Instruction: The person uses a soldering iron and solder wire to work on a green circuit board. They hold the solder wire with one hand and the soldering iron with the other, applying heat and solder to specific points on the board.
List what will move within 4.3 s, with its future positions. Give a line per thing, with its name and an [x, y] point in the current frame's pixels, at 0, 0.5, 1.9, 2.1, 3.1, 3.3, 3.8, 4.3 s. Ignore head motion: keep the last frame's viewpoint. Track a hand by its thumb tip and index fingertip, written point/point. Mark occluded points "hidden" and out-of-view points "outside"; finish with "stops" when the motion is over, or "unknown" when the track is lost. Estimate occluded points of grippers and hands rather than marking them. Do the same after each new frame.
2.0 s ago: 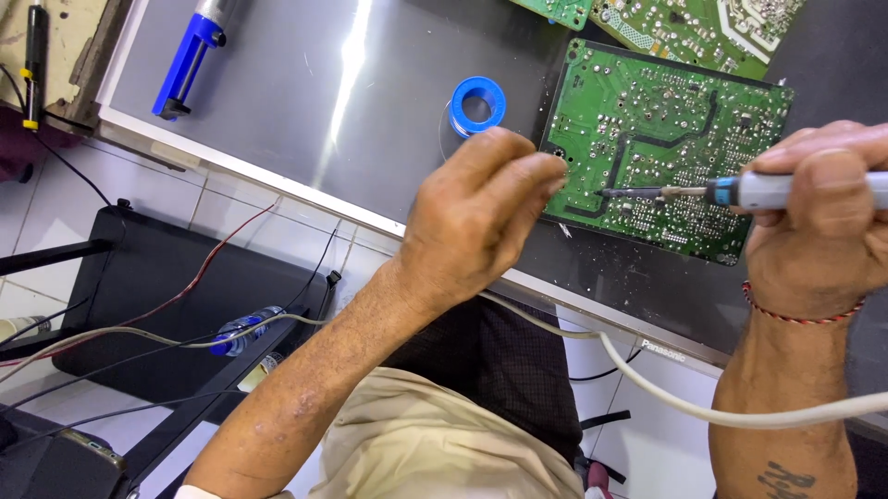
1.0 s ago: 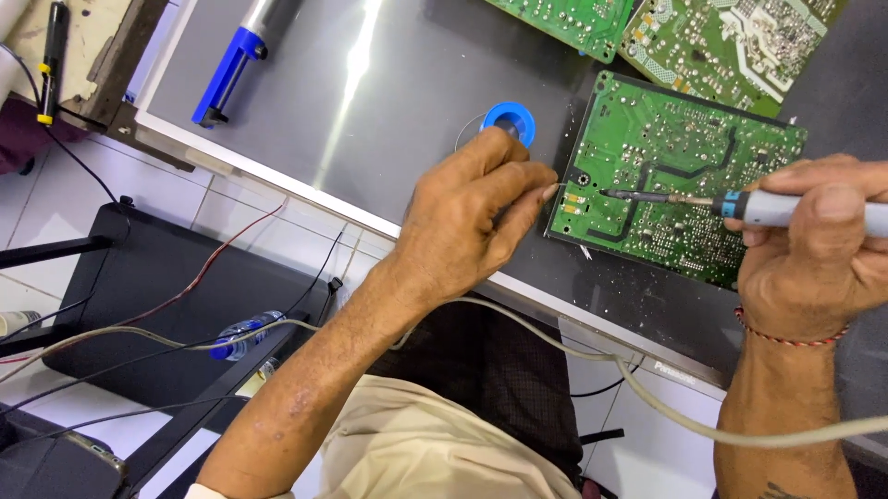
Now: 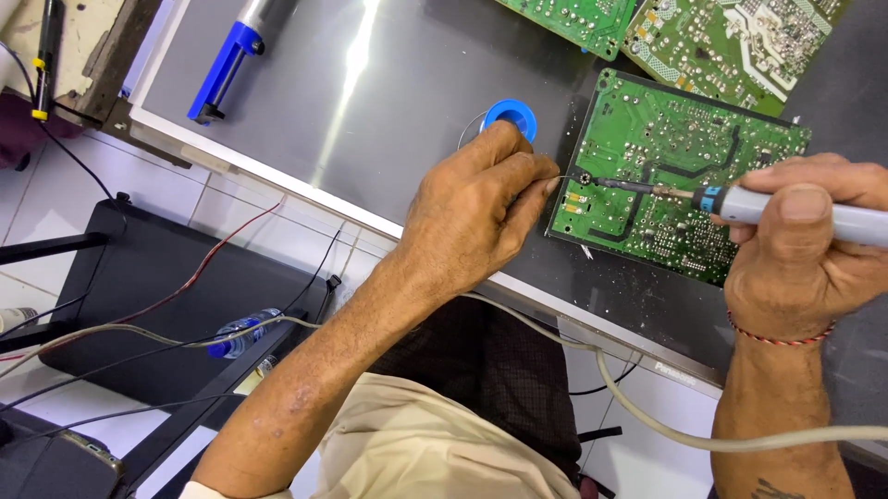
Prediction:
grey soldering iron: [744, 204] [789, 236] outside [844, 209] [791, 220] [781, 220] stops
thin solder wire: [561, 176] [559, 210] [567, 215] [581, 208] [623, 194] stops
left hand: [549, 185]/[553, 168] [541, 211]/[543, 216] [557, 216]/[555, 213] [572, 206]/[572, 204] [612, 190]/[607, 188] [611, 191]/[607, 193] stops
right hand: [800, 191]/[764, 190] [874, 213]/[809, 222] outside outside/[860, 190] [863, 202]/[807, 208] [847, 208]/[794, 207] [839, 202]/[795, 207] [849, 205]/[799, 208]

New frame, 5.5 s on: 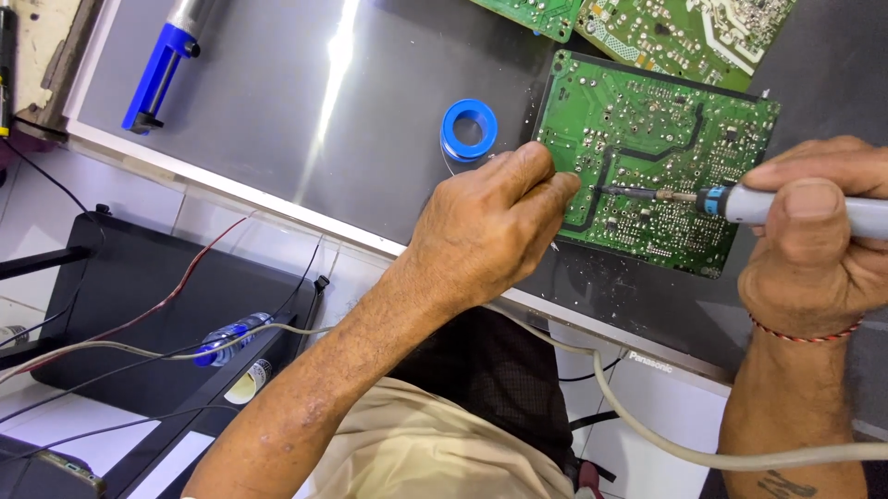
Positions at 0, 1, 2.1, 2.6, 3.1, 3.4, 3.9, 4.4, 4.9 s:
grey soldering iron: [749, 205] [754, 208] [750, 210] [749, 210] [750, 209] [748, 210] [749, 211] [779, 215] [747, 218]
left hand: [568, 193]/[570, 182] [561, 190]/[568, 181] [571, 187]/[557, 199] [571, 189]/[555, 202] [568, 186]/[550, 204] [567, 185]/[549, 207] [568, 192]/[553, 205] [554, 194]/[547, 191] [559, 201]/[555, 194]
right hand: [808, 181]/[766, 190] [819, 194]/[780, 194] [807, 190]/[787, 193] [805, 189]/[780, 190] [807, 190]/[779, 192] [802, 190]/[774, 192] [808, 191]/[783, 192] [860, 193]/[809, 200] [803, 192]/[779, 204]

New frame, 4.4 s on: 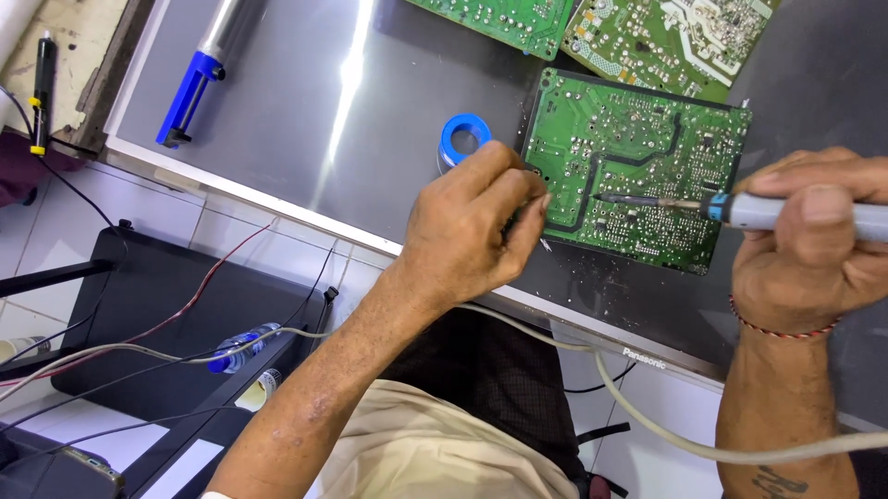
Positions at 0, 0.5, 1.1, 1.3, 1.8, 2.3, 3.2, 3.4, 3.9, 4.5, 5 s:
grey soldering iron: [753, 212] [725, 216] [716, 217] [715, 215] [718, 216] [719, 222] [725, 218] [721, 215] [738, 223] [714, 227] [709, 228]
thin solder wire: [552, 193] [560, 199] [561, 202] [562, 201] [564, 201] [565, 201] [540, 196] [541, 192] [545, 208] [554, 212] [557, 210]
left hand: [542, 195]/[535, 192] [548, 203]/[544, 196] [545, 206]/[541, 211] [546, 206]/[540, 211] [542, 200]/[534, 215] [546, 199]/[536, 216] [525, 192]/[527, 188] [527, 193]/[531, 192] [525, 204]/[533, 211] [526, 213]/[535, 218] [538, 215]/[528, 229]
right hand: [822, 189]/[781, 198] [772, 190]/[754, 203] [761, 195]/[739, 201] [765, 193]/[738, 202] [766, 195]/[744, 204] [771, 210]/[744, 206] [785, 203]/[757, 205] [777, 208]/[750, 201] [796, 200]/[755, 214] [760, 206]/[743, 210] [745, 207]/[734, 207]

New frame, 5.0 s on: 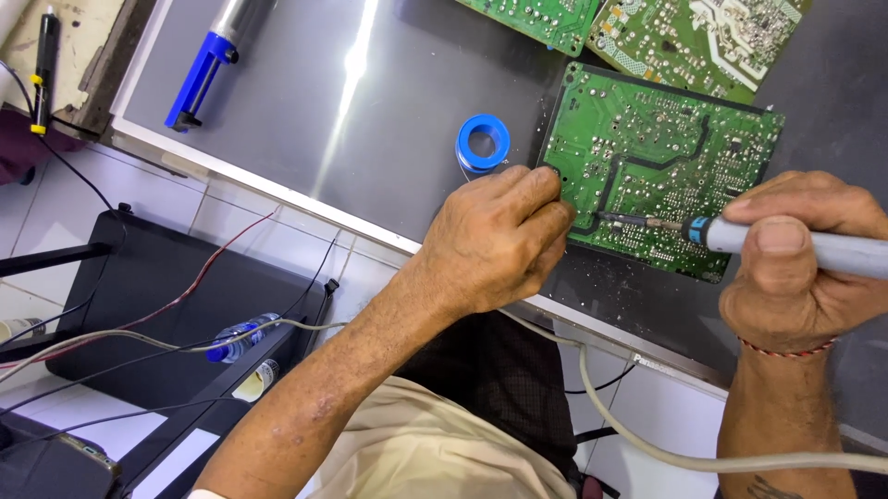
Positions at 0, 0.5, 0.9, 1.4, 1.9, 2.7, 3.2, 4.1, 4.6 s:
right hand: [774, 216]/[759, 216] [775, 217]/[757, 216] [783, 228]/[765, 220] [788, 228]/[761, 222] [780, 224]/[758, 223] [795, 235]/[765, 224] [787, 233]/[765, 225] [787, 229]/[762, 223] [796, 231]/[770, 225]

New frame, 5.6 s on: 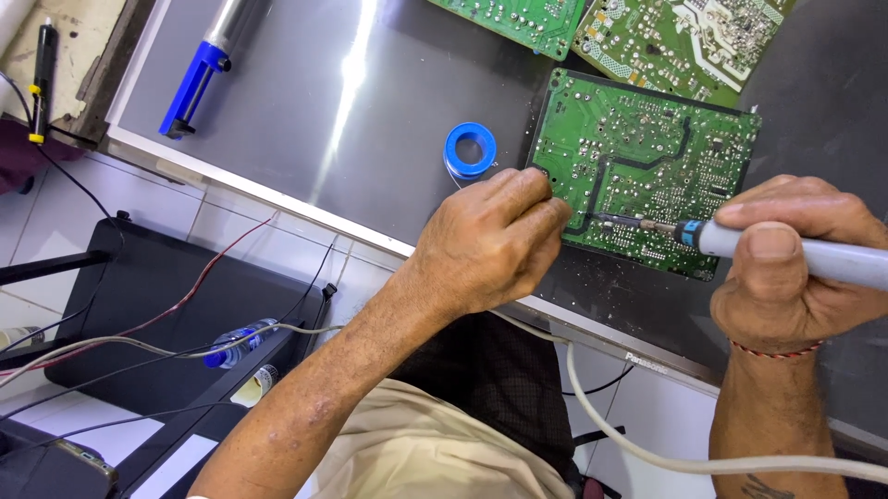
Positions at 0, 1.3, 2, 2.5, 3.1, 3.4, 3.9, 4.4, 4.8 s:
grey soldering iron: [723, 240] [783, 124] [793, 130] [785, 136] [793, 133] [789, 136] stops
thin solder wire: [574, 212] [569, 49] [556, 89] [590, 88] [591, 85] [610, 66] [613, 98] stops
left hand: [554, 217]/[559, 217] [556, 49]/[562, 44] [545, 85]/[534, 92] [576, 93]/[578, 80] [578, 87]/[568, 84] [599, 64]/[583, 64] [592, 98]/[589, 99] [600, 95]/[590, 92] [601, 95]/[591, 92]
right hand: [763, 226]/[745, 220] [863, 85]/[802, 103] [880, 84]/[814, 116] [871, 96]/[811, 127] [873, 99]/[827, 121] [870, 102]/[826, 123] [858, 96]/[814, 118] stops

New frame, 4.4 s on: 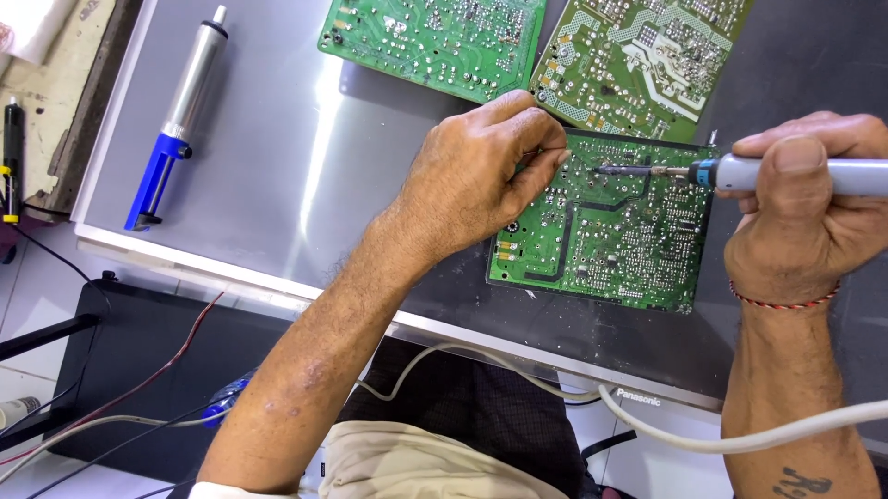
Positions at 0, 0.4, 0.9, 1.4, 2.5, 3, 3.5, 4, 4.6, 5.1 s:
left hand: [558, 152]/[548, 148] [559, 152]/[550, 149] [558, 150]/[547, 150] [557, 151]/[548, 150] [551, 147]/[546, 147] [551, 144]/[545, 145] [542, 151]/[539, 153] [541, 153]/[540, 154] stops
right hand: [799, 143]/[768, 154] [805, 146]/[771, 154] [806, 145]/[769, 154] [803, 143]/[771, 155] [801, 141]/[772, 151] [817, 141]/[777, 159] [822, 144]/[778, 163] [805, 144]/[766, 155] stops

